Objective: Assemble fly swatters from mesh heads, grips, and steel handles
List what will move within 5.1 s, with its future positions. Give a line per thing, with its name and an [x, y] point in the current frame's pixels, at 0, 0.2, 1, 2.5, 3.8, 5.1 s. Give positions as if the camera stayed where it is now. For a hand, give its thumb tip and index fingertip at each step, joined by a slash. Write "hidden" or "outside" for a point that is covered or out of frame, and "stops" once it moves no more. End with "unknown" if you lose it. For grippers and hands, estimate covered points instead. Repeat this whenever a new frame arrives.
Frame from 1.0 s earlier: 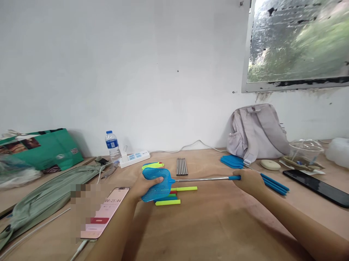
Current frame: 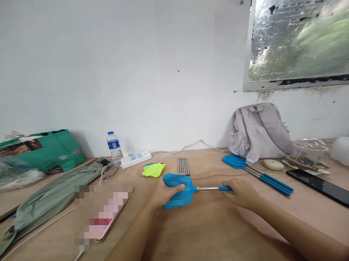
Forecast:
blue fly swatter: [203, 188] [199, 187] [254, 172] stops
yellow grip: [190, 189] [190, 189] [190, 189] [189, 185] [196, 186] [207, 196]
telescopic steel handle: [188, 167] [188, 167] [188, 167] [202, 167] [226, 182] [224, 190]
left hand: [185, 186]/[184, 177] [175, 178]/[176, 170] [143, 171]/[145, 174] [186, 190]/[189, 186] [191, 190]/[193, 189] [203, 199]/[200, 200]
right hand: [226, 191]/[229, 195] [222, 193]/[218, 189] [265, 172]/[265, 172] [206, 167]/[206, 169] [219, 181]/[214, 180] [231, 174]/[236, 188]

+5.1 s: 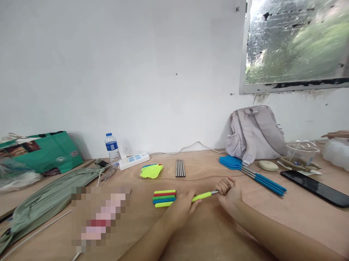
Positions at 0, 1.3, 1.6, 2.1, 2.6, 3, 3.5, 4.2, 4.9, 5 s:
yellow mesh swatter head: [152, 171] [152, 171] [153, 171] [153, 171] [153, 169] [156, 165] [173, 175] [173, 177] [171, 180] [171, 181]
yellow grip: [202, 196] [206, 191] [224, 189] [225, 189] [224, 190] [223, 191] [215, 188] [215, 190] [215, 194] [215, 194]
telescopic steel handle: [219, 191] [219, 173] [221, 168] [216, 171] [213, 171] [210, 172] [202, 178] [200, 181] [199, 187] [198, 188]
left hand: [199, 200]/[197, 201] [180, 185]/[180, 182] [151, 178]/[152, 179] [155, 184]/[158, 181] [153, 182]/[157, 173] [154, 173]/[154, 161] [168, 177]/[164, 168] [169, 178]/[165, 168] [167, 179]/[163, 169] [166, 179]/[164, 169]
right hand: [227, 175]/[232, 189] [208, 176]/[208, 184] [215, 173]/[220, 180] [217, 183]/[216, 178] [217, 184]/[213, 177] [215, 185]/[211, 179] [214, 193]/[206, 186] [214, 196]/[207, 192] [214, 198]/[204, 194] [215, 200]/[205, 196]

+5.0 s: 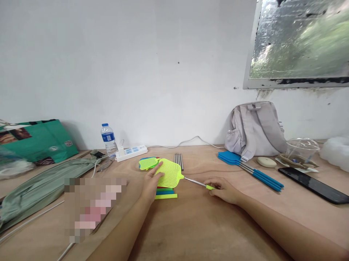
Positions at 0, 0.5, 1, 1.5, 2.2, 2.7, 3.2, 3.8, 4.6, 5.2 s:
yellow mesh swatter head: [168, 174] [169, 176] [170, 174] [171, 174] [173, 174] [176, 174] [177, 174] [176, 173] [173, 181] [172, 168]
left hand: [164, 172]/[161, 162] [165, 173]/[163, 163] [168, 175]/[167, 166] [169, 177]/[168, 167] [174, 181]/[175, 177] [176, 185]/[178, 184] [174, 189]/[178, 192] [171, 180]/[174, 173] [179, 186]/[179, 183] [168, 172]/[163, 165]
right hand: [212, 194]/[202, 190] [212, 195]/[203, 191] [213, 193]/[202, 190] [214, 193]/[203, 190] [208, 190]/[205, 187] [208, 190]/[210, 190] [209, 189]/[212, 191] [207, 187]/[208, 190] [208, 189]/[203, 191] [205, 183]/[204, 190]

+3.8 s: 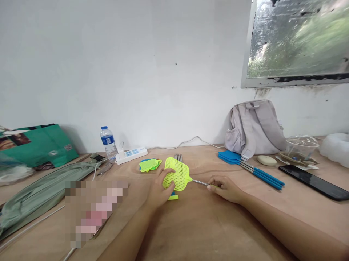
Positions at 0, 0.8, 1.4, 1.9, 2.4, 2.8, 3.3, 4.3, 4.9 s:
yellow mesh swatter head: [176, 174] [173, 183] [172, 169] [166, 176] [159, 173] [147, 169] [139, 174] [106, 173] [96, 173]
yellow grip: hidden [215, 190] [214, 187] [212, 191] [210, 188] [209, 186] [208, 184] hidden hidden
telescopic steel handle: [201, 183] [199, 187] [197, 180] [195, 186] [193, 182] [189, 175] [190, 180] [178, 173] [177, 169]
left hand: [172, 181]/[175, 174] [180, 187]/[180, 184] [168, 173]/[163, 166] [179, 184]/[185, 183] [172, 181]/[178, 179] [161, 174]/[165, 174] [181, 184]/[188, 180] [154, 174]/[159, 173] [144, 173]/[148, 172]
right hand: [208, 187]/[209, 190] [209, 189]/[204, 192] [205, 183]/[205, 190] [203, 189]/[202, 196] [204, 186]/[201, 186] [209, 179]/[206, 178] [203, 185]/[200, 184] [214, 176]/[212, 175] [225, 171]/[223, 170]

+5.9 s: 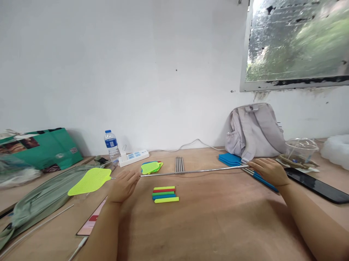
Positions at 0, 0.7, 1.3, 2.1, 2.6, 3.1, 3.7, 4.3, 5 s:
yellow mesh swatter head: [91, 181] [103, 165] [103, 166] [100, 176] [99, 182] [120, 179] [136, 178] [135, 172] [154, 178]
yellow grip: hidden [257, 161] [258, 161] [261, 168] [261, 169] [241, 171] [216, 179] [214, 181] [227, 172]
telescopic steel handle: [184, 172] [188, 162] [189, 162] [188, 174] [189, 174] [189, 173] [184, 178] [179, 177] [198, 175]
left hand: [138, 179]/[140, 177] [136, 170]/[135, 160] [113, 170]/[118, 170] unknown

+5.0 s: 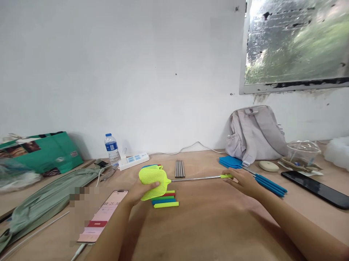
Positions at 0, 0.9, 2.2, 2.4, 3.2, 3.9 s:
yellow mesh swatter head: [154, 182] hidden [228, 159] stops
yellow grip: [228, 176] [214, 193] hidden hidden [262, 183] [262, 183]
telescopic steel handle: [197, 179] [194, 191] [248, 170] [247, 171] [245, 172] [245, 172]
right hand: [225, 181]/[221, 176] [210, 195]/[207, 197] [255, 174]/[255, 176] [253, 173]/[251, 172] [185, 174]/[182, 175] [190, 173]/[190, 171]

